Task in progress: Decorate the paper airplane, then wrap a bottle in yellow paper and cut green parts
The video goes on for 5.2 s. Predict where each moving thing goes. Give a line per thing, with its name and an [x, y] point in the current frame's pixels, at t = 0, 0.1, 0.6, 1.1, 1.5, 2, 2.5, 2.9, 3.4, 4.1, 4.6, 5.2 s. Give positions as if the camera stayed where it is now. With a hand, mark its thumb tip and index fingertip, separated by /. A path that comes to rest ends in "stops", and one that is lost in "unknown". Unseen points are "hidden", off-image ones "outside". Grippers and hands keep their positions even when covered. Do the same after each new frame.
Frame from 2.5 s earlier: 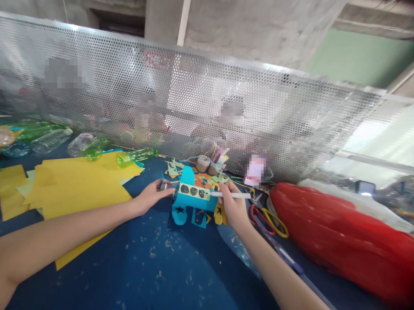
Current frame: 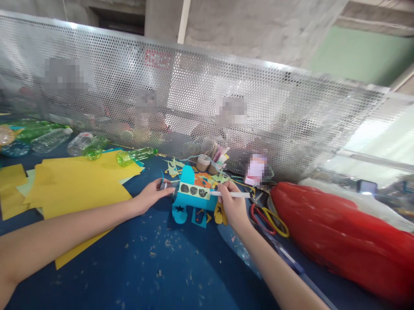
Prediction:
blue and yellow paper-covered bottle airplane: [195, 196] [195, 196] [194, 196] [195, 196] [195, 196] [195, 196] [195, 190] [194, 196] [193, 186] [183, 183] [175, 184] [182, 188]
white marker pen: [230, 194] [230, 194] [228, 195] [230, 194] [228, 194] [230, 193] [202, 226] [183, 241] [191, 224] [205, 209] [199, 215] [200, 207]
left hand: [174, 188]/[172, 184] [174, 188]/[172, 184] [174, 188]/[172, 184] [174, 188]/[172, 184] [175, 188]/[171, 184] [175, 188]/[171, 184] [172, 181]/[168, 180] [171, 184]/[167, 184] [170, 180]/[166, 182] [163, 172]/[173, 186] [161, 168]/[173, 176] [174, 188]/[176, 181]
right hand: [218, 184]/[225, 196] [218, 184]/[224, 196] [216, 186]/[222, 196] [218, 183]/[223, 195] [216, 183]/[221, 195] [218, 183]/[223, 195] [183, 213]/[183, 209] [169, 231]/[168, 233] [181, 214]/[182, 213] [193, 199]/[202, 198] [188, 207]/[194, 200] [195, 205]/[197, 200]

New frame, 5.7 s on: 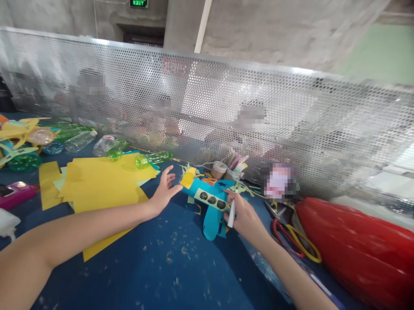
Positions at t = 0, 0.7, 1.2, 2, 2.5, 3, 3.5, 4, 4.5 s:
blue and yellow paper-covered bottle airplane: [210, 196] [201, 197] stops
white marker pen: [232, 214] [230, 215] [243, 217] [227, 225] [234, 226] stops
left hand: [180, 184]/[172, 167] [199, 236]/[207, 226] [199, 241]/[210, 231] [198, 241]/[210, 235] stops
right hand: [228, 213]/[228, 205] [221, 206]/[227, 205] [231, 203]/[228, 214] [212, 215]/[219, 222] [222, 218]/[229, 226] [218, 220]/[226, 227] [216, 216]/[223, 224] [221, 219]/[227, 226] [217, 219]/[225, 226]

